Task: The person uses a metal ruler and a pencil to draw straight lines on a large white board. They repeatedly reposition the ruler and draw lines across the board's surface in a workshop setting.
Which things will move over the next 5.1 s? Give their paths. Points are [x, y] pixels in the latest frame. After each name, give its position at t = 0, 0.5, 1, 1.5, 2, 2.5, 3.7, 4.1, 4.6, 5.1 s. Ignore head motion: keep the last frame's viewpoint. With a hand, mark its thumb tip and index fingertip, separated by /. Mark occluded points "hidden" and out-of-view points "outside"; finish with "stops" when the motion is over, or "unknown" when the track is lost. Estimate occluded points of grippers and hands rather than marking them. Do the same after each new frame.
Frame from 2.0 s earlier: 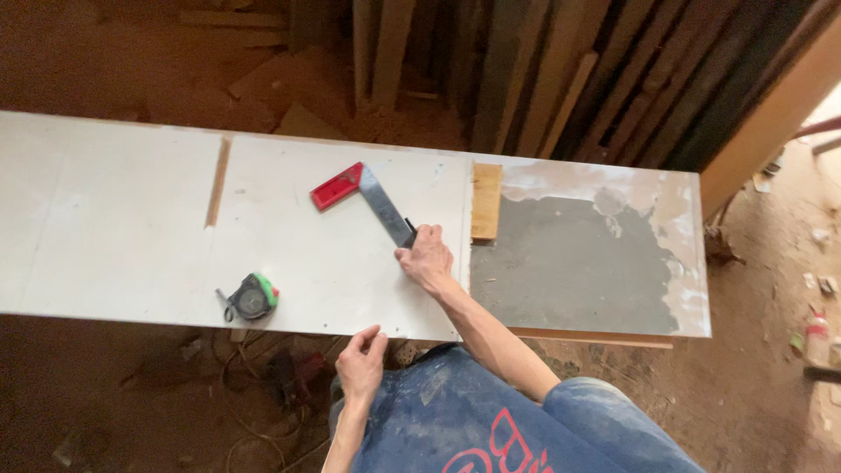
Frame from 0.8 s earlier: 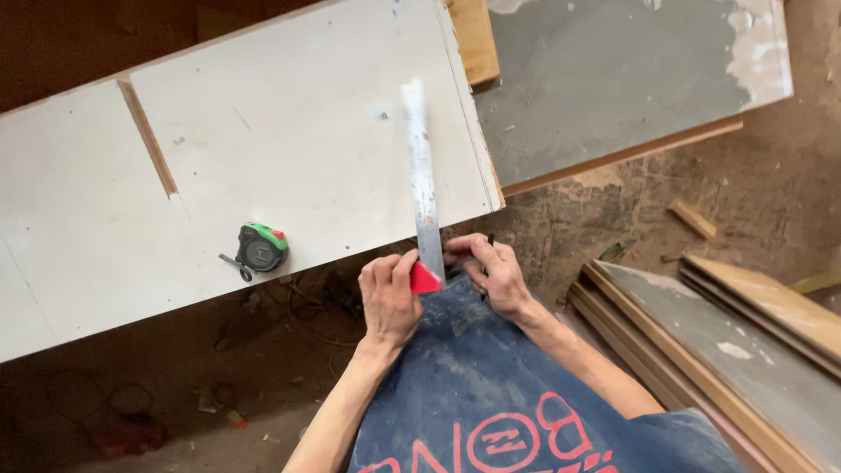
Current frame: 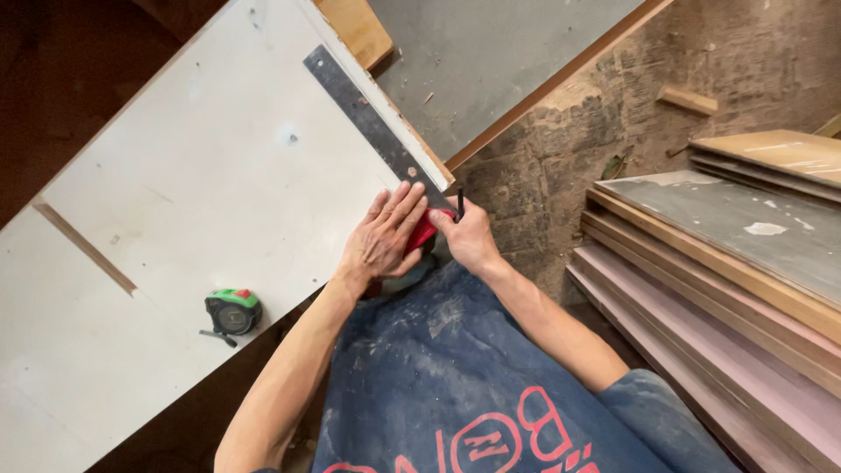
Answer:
black pencil: [460, 206] [492, 194] [512, 170] [504, 168] [479, 170] [399, 98] [465, 229] [464, 229] [461, 232] [457, 234]
right hand: [432, 212]/[435, 207] [471, 194]/[470, 196] [526, 157]/[500, 160] [505, 160]/[492, 157] [473, 165]/[467, 159] [389, 98]/[390, 88] [434, 226]/[449, 236] [434, 225]/[449, 237] [434, 228]/[447, 239] [431, 229]/[442, 241]

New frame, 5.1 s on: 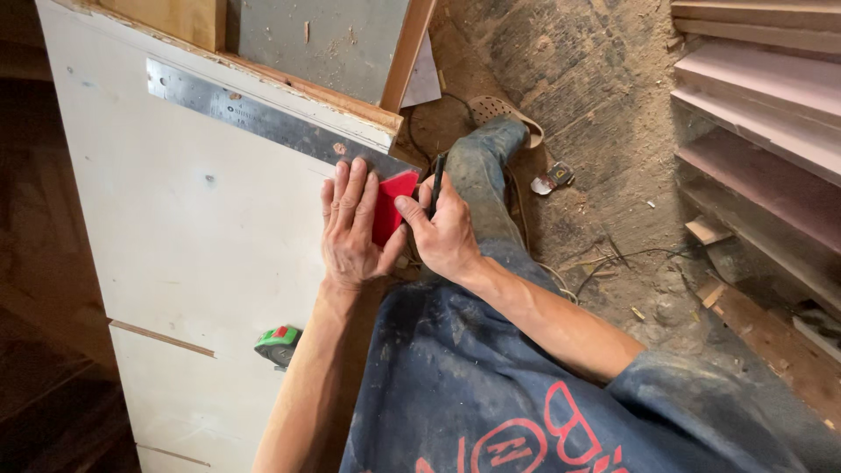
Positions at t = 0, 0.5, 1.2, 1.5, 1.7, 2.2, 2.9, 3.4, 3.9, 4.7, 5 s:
metal try square with red handle: [297, 134] [297, 129] [299, 130] [298, 128] [298, 128] [303, 130] [286, 119] [297, 126] [295, 126] [296, 135] [293, 249]
black pencil: [436, 185] [440, 183] [442, 183] [444, 177] [472, 154] [307, 106] [247, 98] [369, 131] [386, 141] [535, 157] [521, 191]
left hand: [402, 222]/[369, 172] [403, 219]/[369, 168] [405, 219]/[369, 167] [404, 220]/[369, 167] [402, 220]/[371, 166] [403, 224]/[372, 166] [404, 218]/[374, 167] [403, 221]/[373, 169] [405, 221]/[373, 168] [390, 241]/[366, 197] [343, 327]/[333, 327]
right hand: [400, 197]/[423, 203] [402, 194]/[426, 201] [402, 194]/[426, 197] [410, 180]/[424, 186] [462, 135]/[449, 144] [296, 110]/[292, 100] [248, 104]/[245, 100] [345, 135]/[344, 131] [361, 145]/[355, 142] [523, 164]/[521, 159] [510, 189]/[507, 184]

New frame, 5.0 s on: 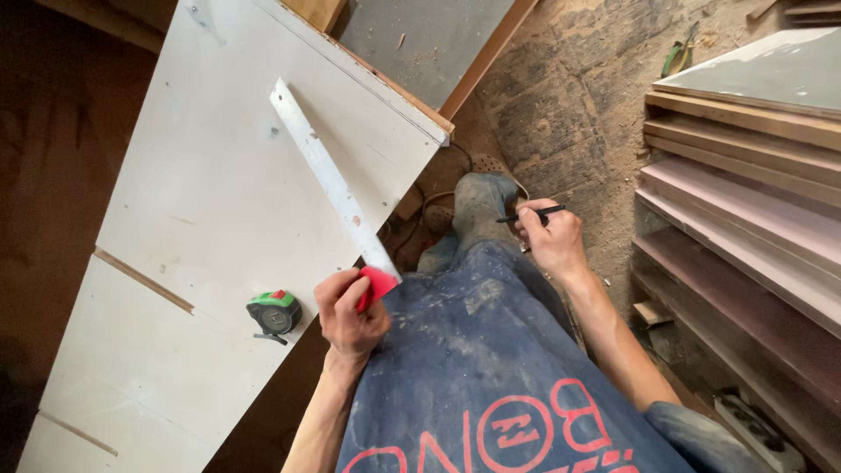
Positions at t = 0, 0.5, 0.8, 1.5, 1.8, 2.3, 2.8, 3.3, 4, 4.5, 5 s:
metal try square with red handle: [344, 204] [230, 164] [255, 86] [259, 34] [263, 29] [263, 27] [256, 24] [258, 23] stops
black pencil: [532, 214] [491, 158] [484, 90] [488, 62] [475, 66] [441, 57] [439, 57] [425, 58] outside outside outside
left hand: [363, 288]/[363, 279] [177, 241]/[177, 232] [159, 90]/[161, 82] outside outside outside outside outside outside outside outside
right hand: [525, 209]/[521, 207] [479, 151]/[477, 149] [474, 72]/[471, 76] [480, 42]/[479, 52] [468, 48]/[467, 54] [432, 44]/[431, 52] [430, 47]/[430, 54] [416, 53]/[415, 55] outside outside outside

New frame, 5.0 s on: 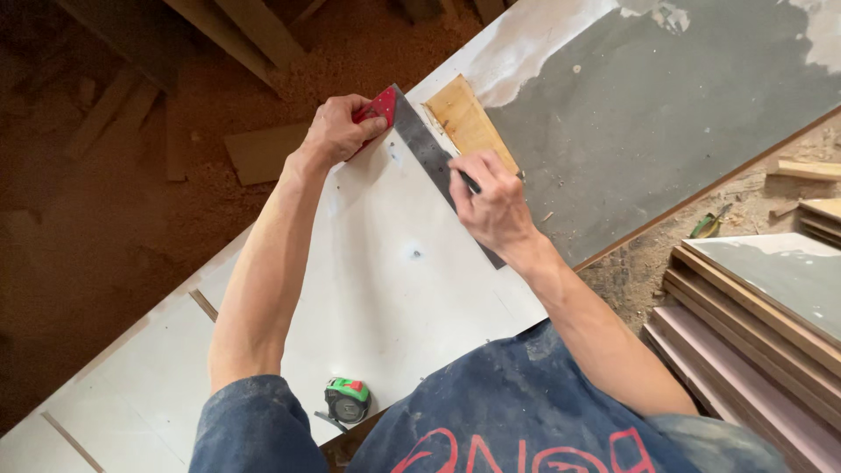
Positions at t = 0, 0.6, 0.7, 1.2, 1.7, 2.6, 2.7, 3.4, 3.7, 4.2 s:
metal try square with red handle: [431, 158] [430, 164] [432, 160] [404, 121] [320, 273] outside outside outside outside outside
black pencil: [468, 180] [481, 202] [507, 233] [571, 153] [594, 333] [526, 391] [513, 412] outside outside outside
left hand: [384, 124]/[375, 115] [383, 127]/[375, 115] [383, 127]/[374, 115] [335, 107]/[336, 100] [339, 337]/[320, 333] outside outside outside outside outside
right hand: [455, 173]/[453, 164] [480, 208]/[481, 198] [490, 224]/[490, 215] [577, 157]/[563, 153] [578, 322]/[570, 336] [520, 413]/[525, 399] [515, 433]/[520, 418] outside outside outside

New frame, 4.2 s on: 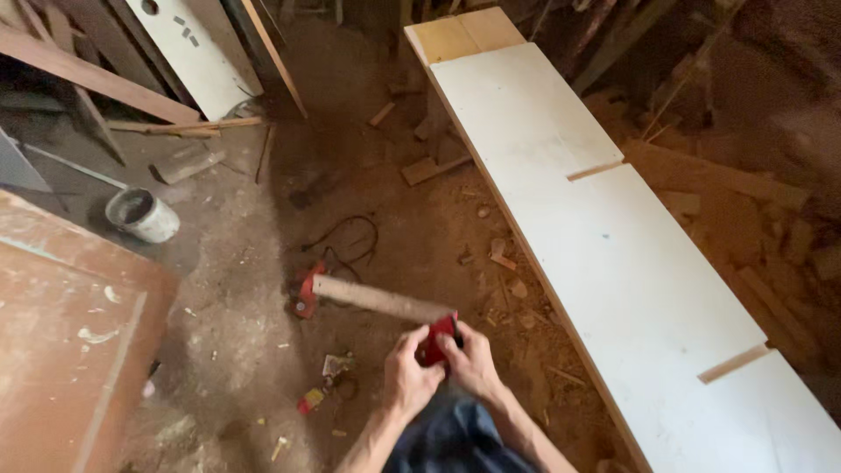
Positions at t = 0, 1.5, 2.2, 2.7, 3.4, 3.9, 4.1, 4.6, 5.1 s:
metal try square with red handle: [398, 307] [435, 75] [435, 73] [399, 49] [467, 69] [466, 62] stops
black pencil: [457, 336] [453, 67] [450, 66] [425, 43] [503, 53] [493, 56] [490, 53] stops
left hand: [444, 349]/[427, 320] [465, 84]/[440, 75] [460, 81]/[440, 73] [411, 46]/[400, 46] [445, 84]/[444, 93] [447, 76]/[444, 86] stops
right hand: [443, 340]/[439, 334] [446, 70]/[452, 72] [446, 68]/[450, 70] [415, 47]/[420, 44] [493, 50]/[490, 63] [501, 44]/[490, 57] [497, 42]/[487, 55] [489, 45]/[482, 52] [487, 48]/[482, 54]

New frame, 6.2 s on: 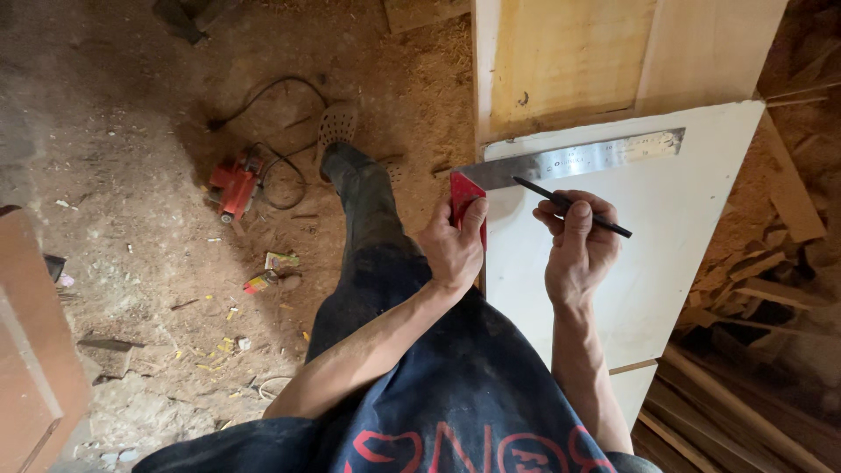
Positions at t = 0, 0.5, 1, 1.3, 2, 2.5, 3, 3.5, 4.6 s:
metal try square with red handle: [547, 164] [546, 164] [547, 164] [550, 163] [544, 167] [542, 164] [531, 166] [540, 160] [672, 155]
black pencil: [572, 206] [579, 177] [630, 153] [677, 147] [680, 157] [669, 160] hidden hidden [788, 208]
left hand: [484, 201]/[472, 204] [485, 200]/[469, 206] [485, 197]/[468, 202] [486, 198]/[467, 204] [484, 199]/[464, 199] [486, 197]/[465, 198] [485, 197]/[465, 196] [467, 198]/[455, 197] [646, 229]/[678, 199]
right hand: [584, 206]/[572, 197] [584, 174]/[573, 171] [628, 142]/[614, 148] [673, 128]/[654, 136] [676, 152]/[660, 156] [662, 156]/[649, 151] [558, 175]/[560, 168] [507, 196]/[511, 186] [746, 203]/[751, 223]

